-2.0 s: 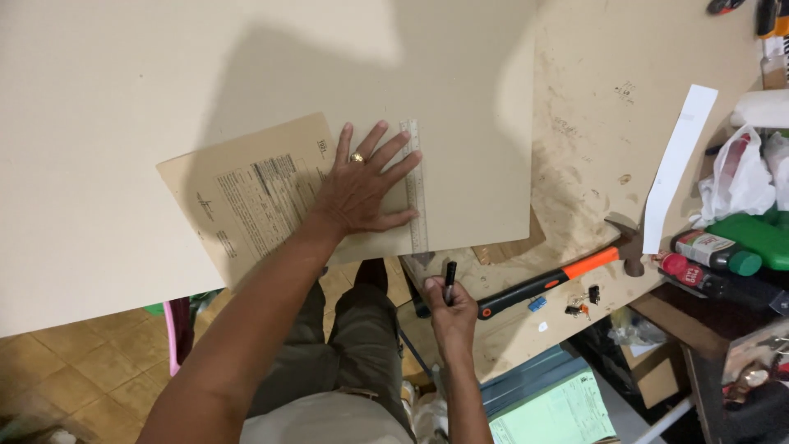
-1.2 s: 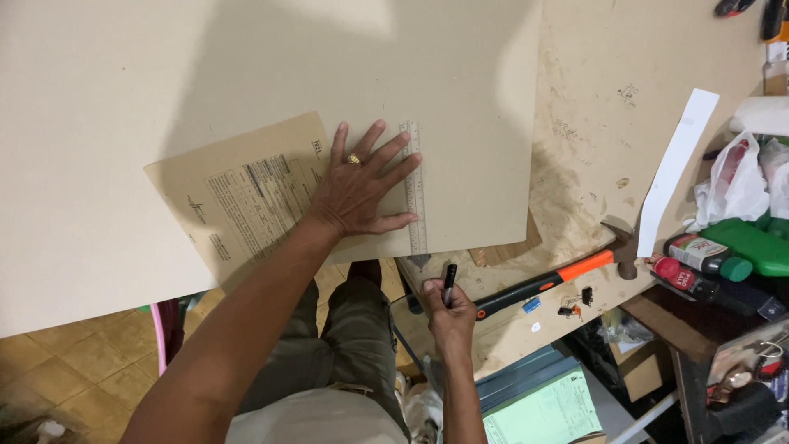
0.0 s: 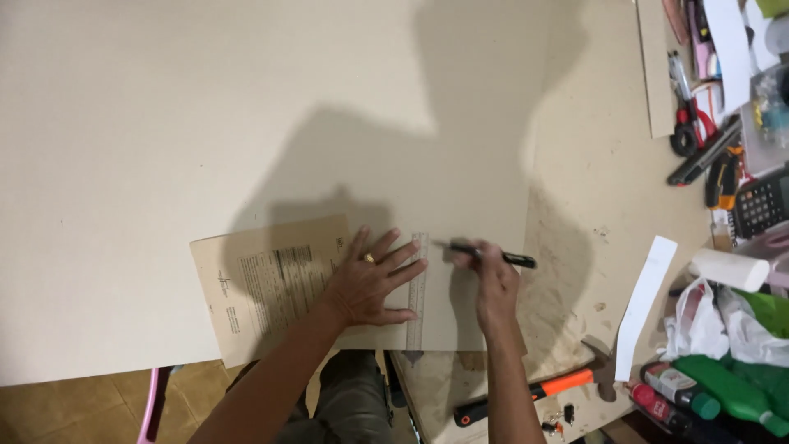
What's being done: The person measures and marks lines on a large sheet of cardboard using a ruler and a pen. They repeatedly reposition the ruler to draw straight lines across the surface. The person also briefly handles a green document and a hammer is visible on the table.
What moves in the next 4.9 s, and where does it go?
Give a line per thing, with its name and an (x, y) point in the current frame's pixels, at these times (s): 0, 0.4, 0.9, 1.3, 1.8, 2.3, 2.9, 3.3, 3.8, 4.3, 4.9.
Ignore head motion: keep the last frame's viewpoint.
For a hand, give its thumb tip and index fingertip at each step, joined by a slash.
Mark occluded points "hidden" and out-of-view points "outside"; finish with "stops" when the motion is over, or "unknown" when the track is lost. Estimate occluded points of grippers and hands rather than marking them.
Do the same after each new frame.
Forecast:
clear plastic ruler: (417, 302) (415, 300) (416, 300) (416, 299) (424, 192) (422, 176) stops
black pen: (488, 253) (470, 236) (470, 237) (519, 264) (449, 354) (417, 284) stops
left hand: (414, 318)/(425, 263) (413, 314)/(424, 263) (414, 313)/(425, 262) (414, 314)/(425, 262) (421, 198)/(434, 139) (420, 183)/(433, 123) (419, 191)/(430, 131) stops
right hand: (491, 248)/(467, 251) (458, 230)/(447, 233) (458, 234)/(447, 234) (509, 251)/(493, 259) (447, 346)/(441, 329) (428, 278)/(416, 259) (427, 279)/(414, 263) (428, 282)/(415, 264) stops

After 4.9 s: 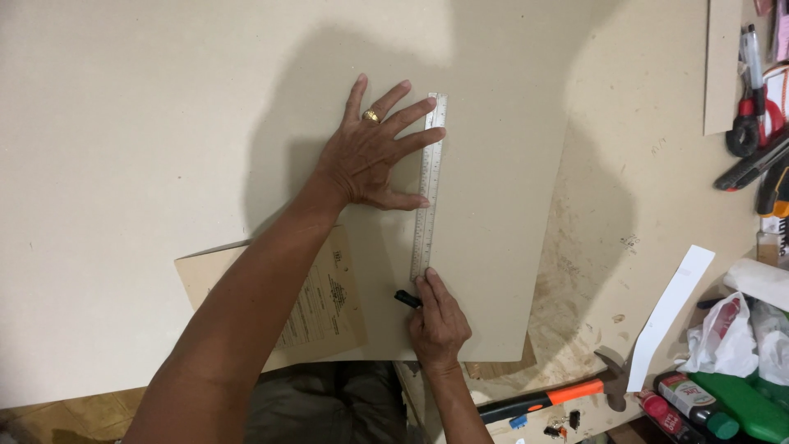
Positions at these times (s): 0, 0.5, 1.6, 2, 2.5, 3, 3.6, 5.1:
clear plastic ruler: (428, 191) (429, 191) (426, 190) (426, 196) (427, 194) (419, 159) (431, 41) (437, 20)
black pen: (418, 305) (419, 305) (448, 293) (518, 112) (499, 87) (506, 193) (438, 172) (441, 156)
left hand: (428, 208)/(442, 134) (427, 207)/(443, 133) (421, 205)/(438, 130) (421, 209)/(439, 136) (424, 206)/(443, 131) (413, 168)/(428, 89) (428, 55)/outside (429, 39)/outside
right hand: (441, 301)/(420, 279) (441, 300)/(422, 279) (455, 289)/(450, 271) (516, 103)/(484, 114) (487, 76)/(468, 87) (499, 186)/(504, 169) (426, 162)/(427, 149) (446, 150)/(433, 131)

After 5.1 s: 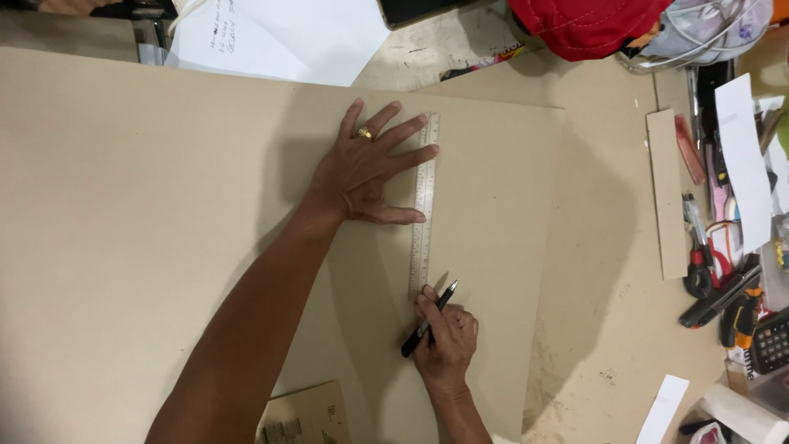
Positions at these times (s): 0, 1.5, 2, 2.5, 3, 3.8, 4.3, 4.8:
clear plastic ruler: (424, 206) (424, 209) (423, 216) (425, 220) (424, 218) (438, 213) (479, 384) (510, 414)
black pen: (430, 318) (429, 319) (430, 324) (515, 132) (491, 92) (529, 417) (546, 443) outside
left hand: (418, 224)/(434, 151) (419, 222)/(436, 150) (416, 221)/(434, 149) (418, 221)/(436, 149) (420, 221)/(437, 149) (437, 233)/(436, 165) (458, 416)/(445, 367) outside
right hand: (435, 309)/(422, 297) (433, 314)/(421, 298) (439, 324)/(426, 297) (516, 127)/(487, 127) (478, 79)/(461, 100) (518, 405)/(522, 394) outside/(542, 431) outside

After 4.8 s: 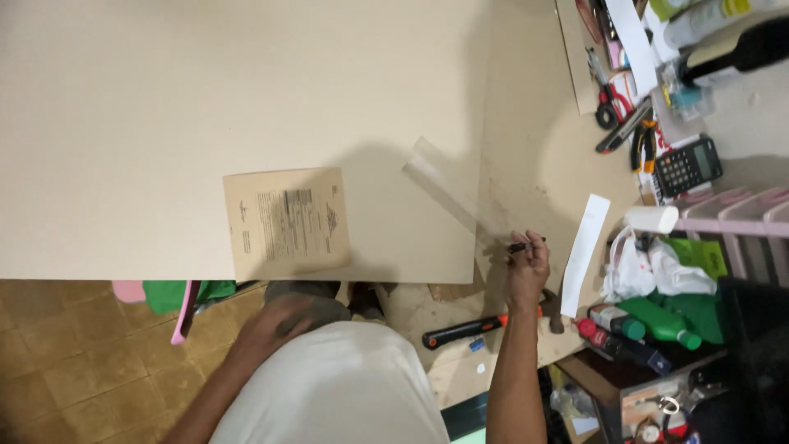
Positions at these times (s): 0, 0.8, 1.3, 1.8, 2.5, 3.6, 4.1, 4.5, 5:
clear plastic ruler: (462, 205) (437, 257) (437, 259) (433, 258) (426, 266) (428, 278) stops
black pen: (525, 245) (518, 269) (519, 270) (527, 262) (532, 270) stops
left hand: (304, 321)/(313, 304) (232, 421)/(252, 406) (236, 402)/(248, 394) (237, 441)/outside (366, 282)/(374, 279) (374, 280)/(369, 284) (378, 276)/(373, 284) (381, 275)/(375, 282) (368, 275)/(371, 283)
right hand: (515, 246)/(528, 234) (524, 266)/(517, 264) (510, 270)/(524, 268) (529, 276)/(527, 258) (470, 265)/(483, 265) (483, 279)/(497, 269) (487, 277)/(501, 269) (490, 276)/(503, 271) (494, 280)/(498, 280)

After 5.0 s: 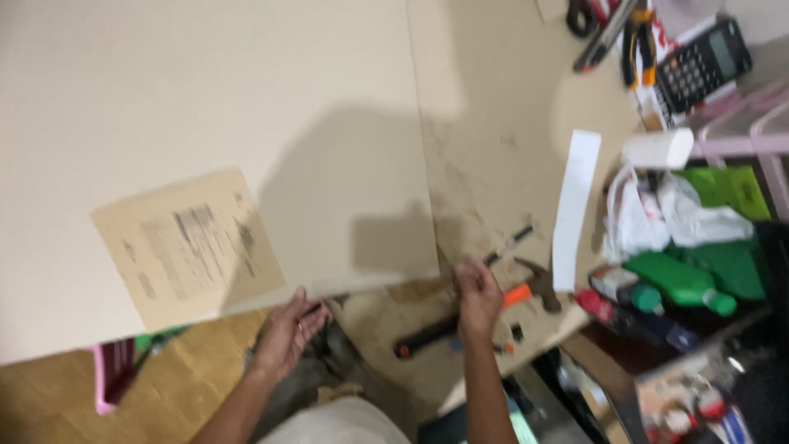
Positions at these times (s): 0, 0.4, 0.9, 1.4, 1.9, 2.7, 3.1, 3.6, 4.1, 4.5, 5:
left hand: (304, 292)/(314, 299) (300, 294)/(308, 296) (301, 302)/(308, 300) (297, 315)/(290, 294) (326, 330)/(320, 323) (332, 299)/(334, 296) (333, 300)/(335, 295) (335, 299)/(337, 296) (334, 299)/(338, 294) (334, 299)/(338, 294) (297, 301)/(296, 286)
right hand: (462, 268)/(469, 265) (448, 263)/(445, 266) (439, 259)/(438, 256) (455, 262)/(454, 260) (448, 264)/(461, 253) (456, 268)/(477, 255) stops

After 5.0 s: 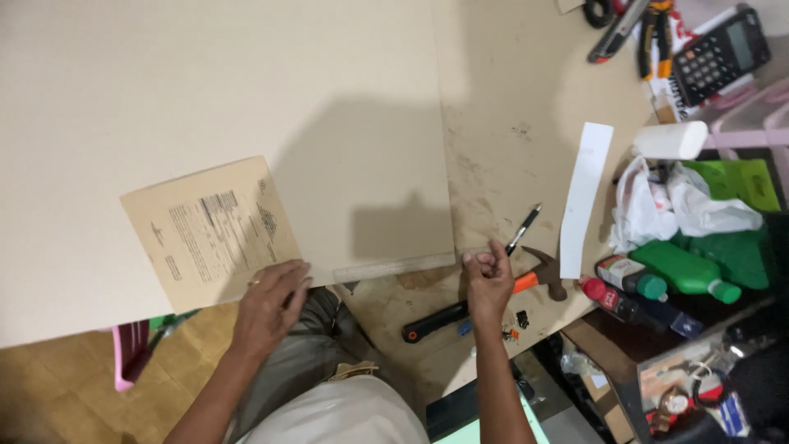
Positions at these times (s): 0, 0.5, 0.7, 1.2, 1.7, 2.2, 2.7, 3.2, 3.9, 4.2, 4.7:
clear plastic ruler: (408, 264) (441, 312) (449, 376) outside outside outside outside outside outside outside outside
green printed document pad: (469, 432) (469, 432) (469, 432) (473, 422) (443, 401) (440, 407) (440, 406) (437, 399) (437, 393) (437, 398) (441, 412)
left hand: (310, 285)/(310, 270) (315, 300)/(329, 287) (326, 315)/(339, 301) (512, 433)/(543, 423) (489, 437)/(504, 413) outside/(510, 419) outside/(516, 425) outside outside outside/(518, 434) outside/(514, 424)
right hand: (465, 257)/(491, 244) (498, 371)/(501, 367) outside outside outside outside outside outside outside outside outside

